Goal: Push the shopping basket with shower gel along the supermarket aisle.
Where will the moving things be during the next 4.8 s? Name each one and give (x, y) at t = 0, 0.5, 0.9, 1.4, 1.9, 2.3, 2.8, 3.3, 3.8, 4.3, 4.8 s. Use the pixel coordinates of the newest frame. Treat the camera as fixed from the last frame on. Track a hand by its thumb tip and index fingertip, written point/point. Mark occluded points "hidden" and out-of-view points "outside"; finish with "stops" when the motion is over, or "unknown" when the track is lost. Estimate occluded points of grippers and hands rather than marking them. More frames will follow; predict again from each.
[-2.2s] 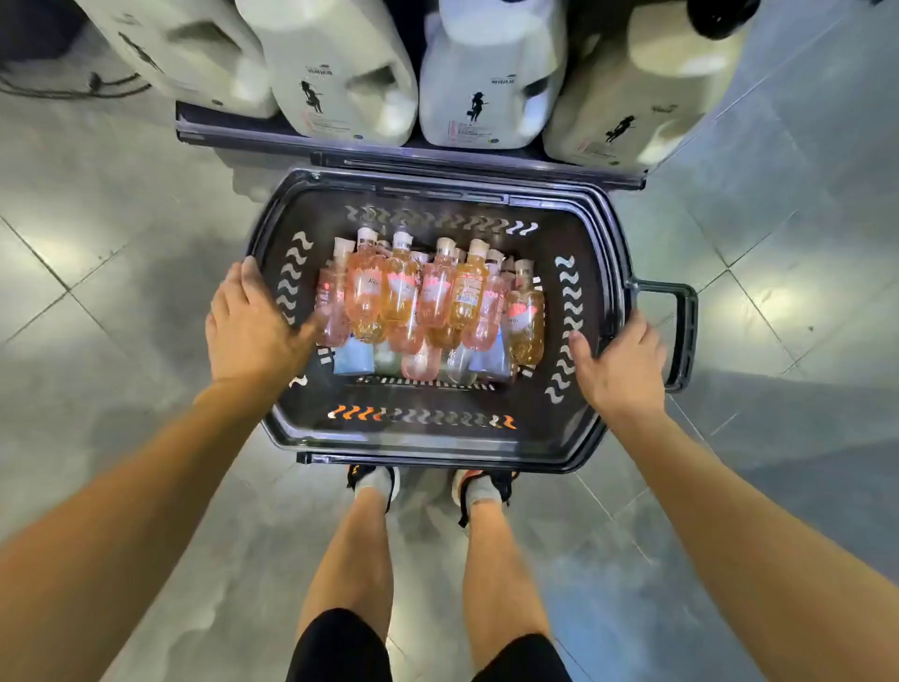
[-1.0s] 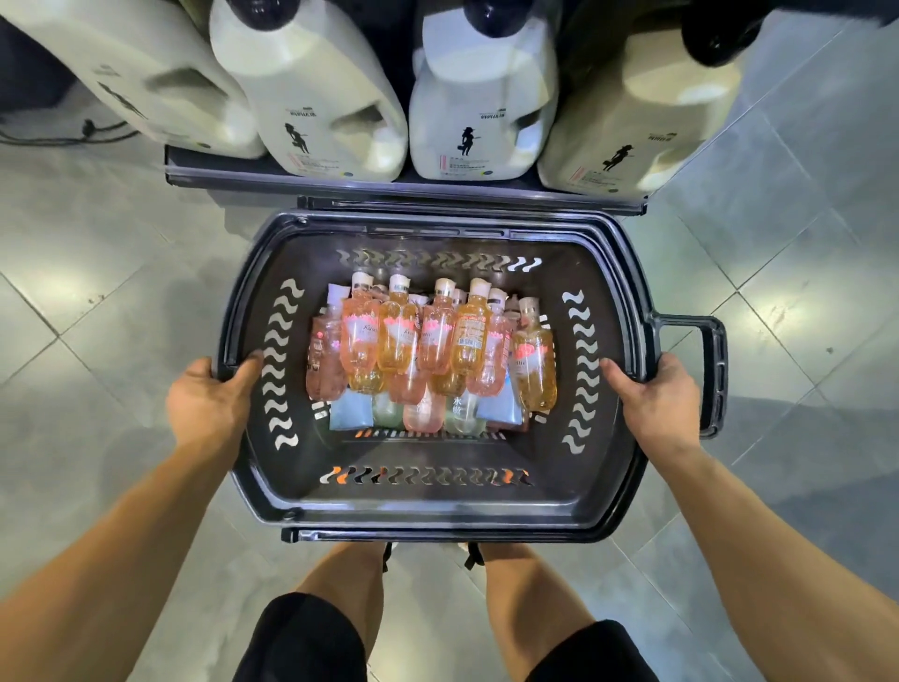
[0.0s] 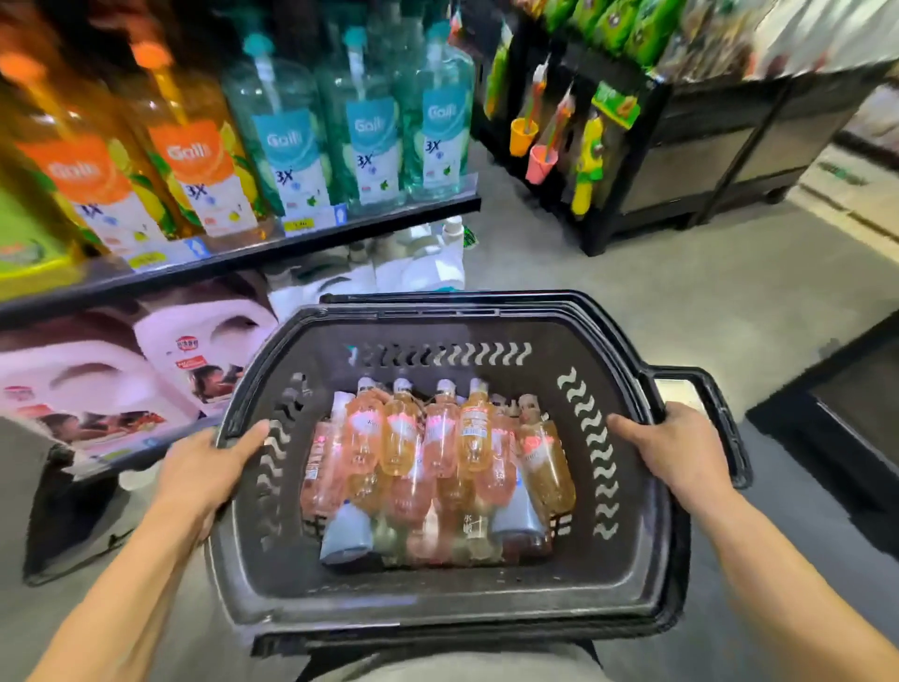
black shopping basket: (442, 471) (572, 394) (628, 320) (668, 229) (685, 158) (647, 124) (598, 86) (552, 55) (497, 34) (458, 22) (429, 3)
pink shower gel bottle: (362, 429) (500, 340) (564, 272) (615, 192) (636, 133) (605, 104) (564, 70) (521, 43) (470, 26) (433, 13) outside
yellow shower gel bottle: (475, 427) (614, 361) (665, 295) (698, 213) (704, 142) (660, 111) (608, 75) (559, 45) (503, 26) (463, 15) outside
yellow shower gel bottle: (400, 430) (535, 348) (593, 281) (639, 200) (656, 138) (622, 109) (578, 74) (533, 45) (480, 27) (443, 15) outside
pink shower gel bottle: (441, 432) (578, 359) (631, 291) (671, 210) (682, 142) (642, 112) (594, 76) (547, 46) (493, 28) (454, 16) outside
left hand: (270, 423)/(258, 450) (411, 300)/(381, 329) (487, 243)/(468, 271) (556, 166)/(534, 189) (580, 123)/(567, 133) (567, 82)/(533, 117) (524, 63)/(515, 78) (488, 38)/(481, 55) (440, 22)/(435, 35) (405, 11)/(402, 23) outside/(377, 8)
right hand: (606, 420)/(633, 431) (756, 367)/(786, 388) (799, 311)/(849, 335) (812, 231)/(847, 250) (789, 146)/(809, 158) (727, 111)/(746, 120) (659, 75)/(676, 80) (599, 43)/(613, 46) (541, 24)/(553, 26) (496, 11)/(506, 17) outside

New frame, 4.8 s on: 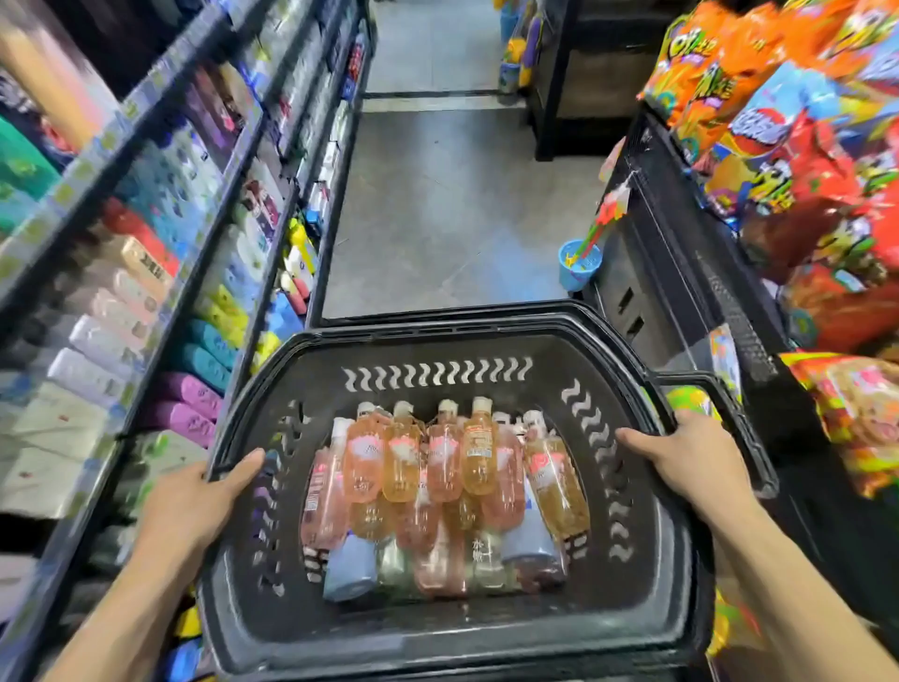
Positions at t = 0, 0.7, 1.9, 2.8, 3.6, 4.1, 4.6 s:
black shopping basket: (449, 492) (454, 174) (442, 24) outside (344, 53) (339, 106) (345, 143)
pink shower gel bottle: (364, 456) (397, 221) (405, 90) (366, 62) (333, 117) (338, 163) (343, 196)
yellow shower gel bottle: (479, 449) (475, 237) (456, 94) (397, 53) (349, 100) (343, 145) (346, 177)
yellow shower gel bottle: (402, 454) (421, 236) (422, 103) (377, 70) (340, 121) (340, 165) (345, 196)
pink shower gel bottle: (445, 453) (451, 243) (440, 105) (389, 66) (347, 114) (343, 158) (347, 189)
left hand: (261, 454)/(243, 485) (340, 187)/(318, 229) (366, 75)/(359, 90) (341, 51)/(344, 76) (321, 111)/(331, 128) (332, 160)/(344, 166) (342, 193)/(353, 203)
right hand: (615, 430)/(658, 449) (567, 216)/(594, 227) (510, 64)/(525, 65) (429, 15)/(442, 10) (365, 63)/(372, 62) (354, 112)/(360, 111) (355, 143)/(358, 141)

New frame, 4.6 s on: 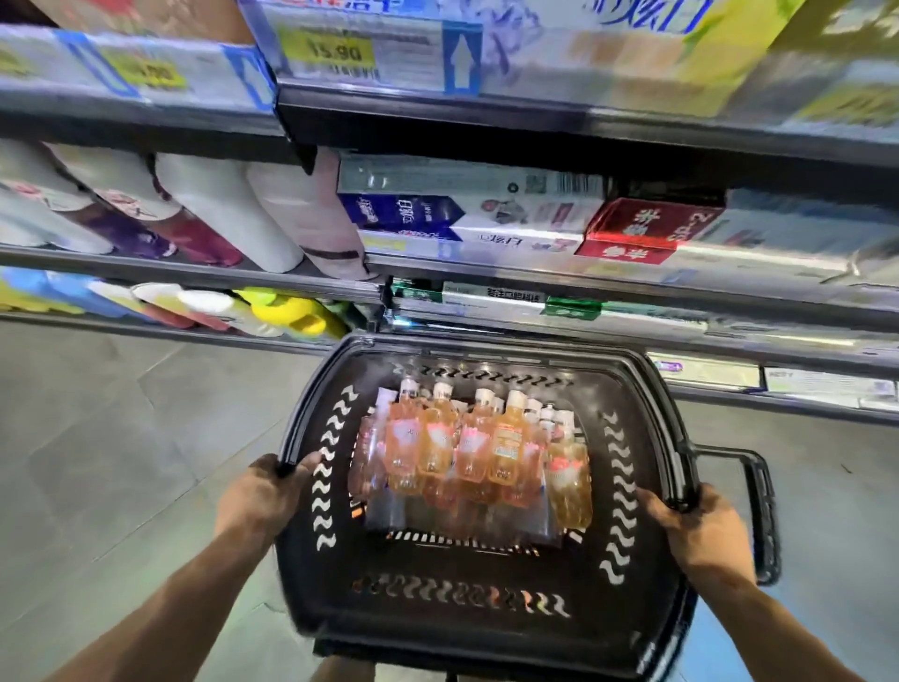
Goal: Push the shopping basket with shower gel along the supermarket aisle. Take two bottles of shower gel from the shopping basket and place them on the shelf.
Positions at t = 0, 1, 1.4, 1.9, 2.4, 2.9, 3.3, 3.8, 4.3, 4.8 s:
black shopping basket: (480, 499) (477, 492) (464, 488) (464, 488) (464, 488) (464, 488) (464, 488) (464, 488) hidden hidden
yellow shower gel bottle: (508, 442) (501, 441) (500, 438) (500, 438) (500, 440) (520, 423) hidden hidden hidden hidden
left hand: (321, 449)/(293, 480) (341, 468)/(298, 492) (410, 451)/(358, 432) (433, 449)/(373, 437) (429, 435)/(400, 444) (443, 474)/(428, 429) unknown
right hand: (633, 493)/(664, 502) (618, 493)/(660, 504) (524, 462)/(570, 450) (479, 447)/(533, 447) (478, 445)/(486, 469) (498, 466)/(509, 430) unknown

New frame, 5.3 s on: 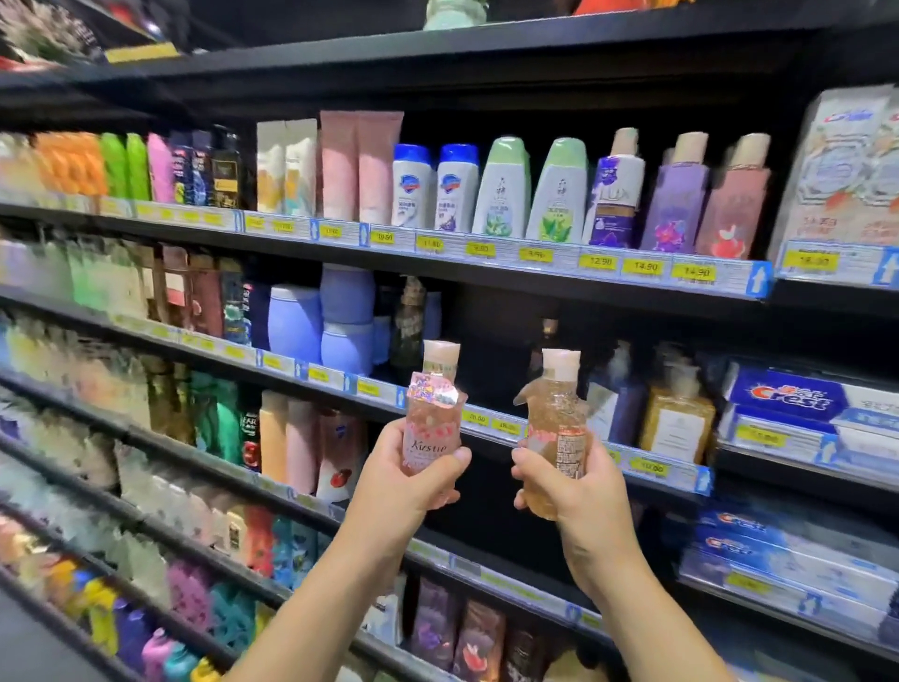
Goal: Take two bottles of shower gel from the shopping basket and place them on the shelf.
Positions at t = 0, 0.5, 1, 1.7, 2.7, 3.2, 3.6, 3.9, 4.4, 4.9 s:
pink shower gel bottle: (433, 418) (420, 368) (463, 341) (497, 355) (505, 356) stops
yellow shower gel bottle: (555, 433) (514, 396) (531, 361) (554, 373) (542, 385) (542, 377) (546, 368) stops
left hand: (465, 456)/(445, 428) (436, 398)/(426, 377) (476, 371)/(470, 341) (503, 383)/(502, 368) (459, 382)/(449, 393) (455, 380)/(450, 391) (455, 381)/(450, 393) (455, 381)/(447, 396) (479, 395)/(474, 396) (652, 566)/(641, 531)
right hand: (514, 456)/(534, 436) (467, 405)/(498, 392) (497, 378)/(523, 346) (516, 383)/(544, 374) (516, 397)/(539, 397) (522, 390)/(547, 381) (526, 381)/(545, 371) (520, 374)/(558, 375) (512, 426)/(566, 424) (691, 618)/(793, 642)

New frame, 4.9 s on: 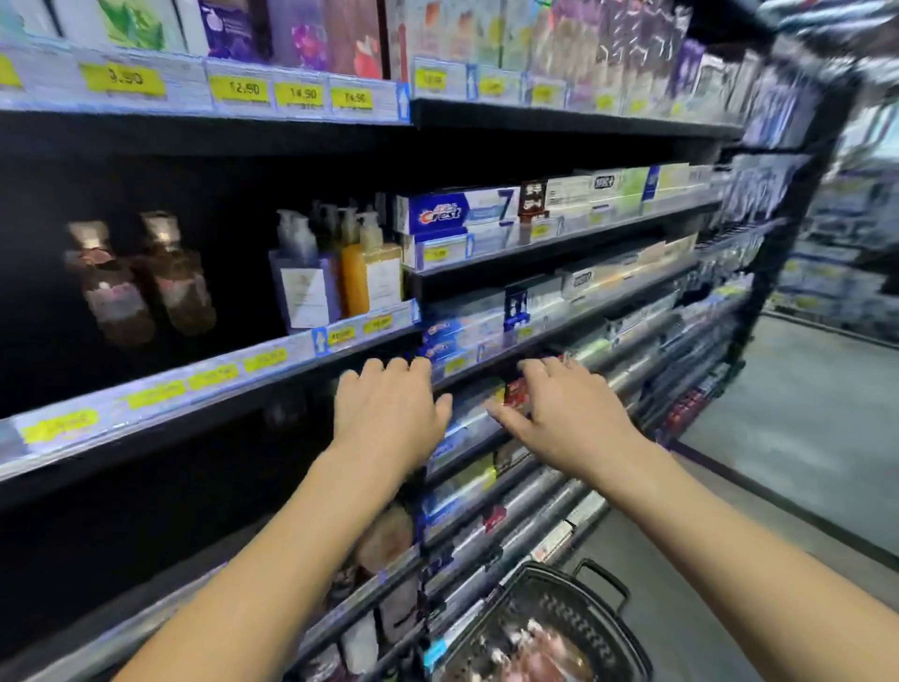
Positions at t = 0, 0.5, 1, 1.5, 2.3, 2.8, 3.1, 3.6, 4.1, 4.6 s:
yellow shower gel bottle: hidden hidden hidden hidden outside outside (496, 672) (502, 631) (508, 490) (545, 352)
pink shower gel bottle: hidden hidden hidden hidden (510, 673) (510, 673) (511, 671) (516, 614) (527, 465) (559, 336)
left hand: (451, 392)/(420, 375) (551, 429)/(516, 420) (522, 498)/(498, 498) (519, 562)/(502, 575) outside outside unknown
right hand: (487, 404)/(525, 371) (585, 419)/(597, 392) (552, 484)/(561, 464) (538, 549)/(540, 534) (516, 672)/(515, 653) outside/(515, 672) outside (526, 636)/(516, 614) (533, 480)/(519, 467) (568, 362)/(545, 337)

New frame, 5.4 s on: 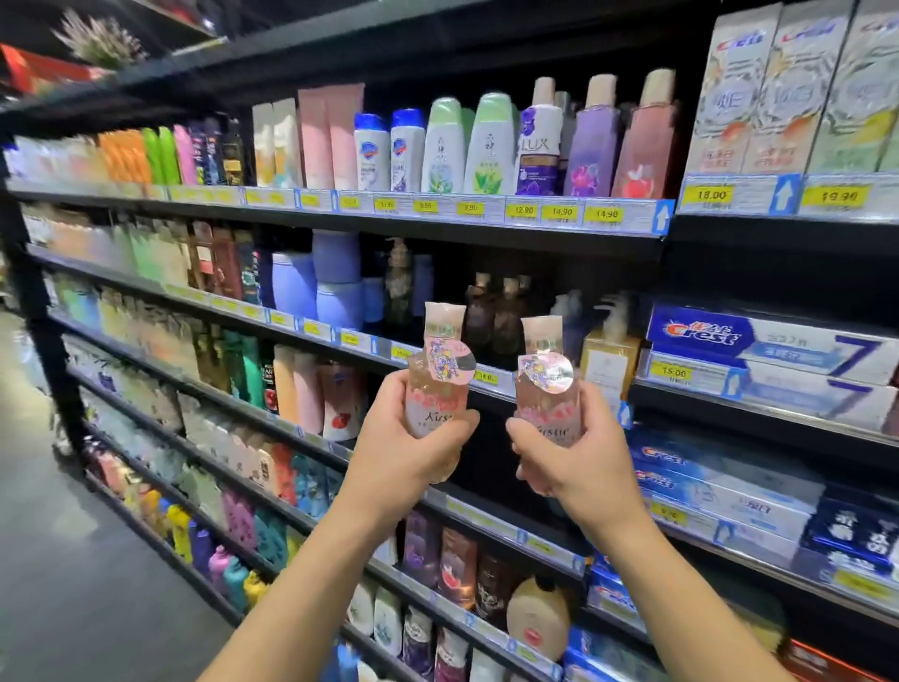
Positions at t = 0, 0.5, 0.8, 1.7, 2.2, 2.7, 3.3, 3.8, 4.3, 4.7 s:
yellow shower gel bottle: (438, 387) (309, 331) (339, 314) (444, 309) (461, 314) stops
pink shower gel bottle: (548, 401) (392, 345) (409, 329) (487, 312) (493, 312) (490, 325) (498, 332) (510, 331) (488, 322) (488, 322)
left hand: (476, 419)/(448, 389) (330, 356)/(320, 333) (355, 334)/(349, 313) (451, 327)/(450, 319) (465, 331)/(472, 315) (433, 336)/(431, 342) (428, 335)/(428, 346) (427, 337)/(428, 347) (435, 338)/(436, 348) (466, 396)/(476, 388)
right hand: (506, 423)/(535, 389) (358, 358)/(385, 337) (377, 338)/(405, 319) (462, 319)/(483, 303) (468, 317)/(493, 309) (471, 328)/(491, 338) (481, 351)/(501, 352) (492, 355)/(521, 342) (450, 349)/(492, 347) (484, 419)/(539, 419)

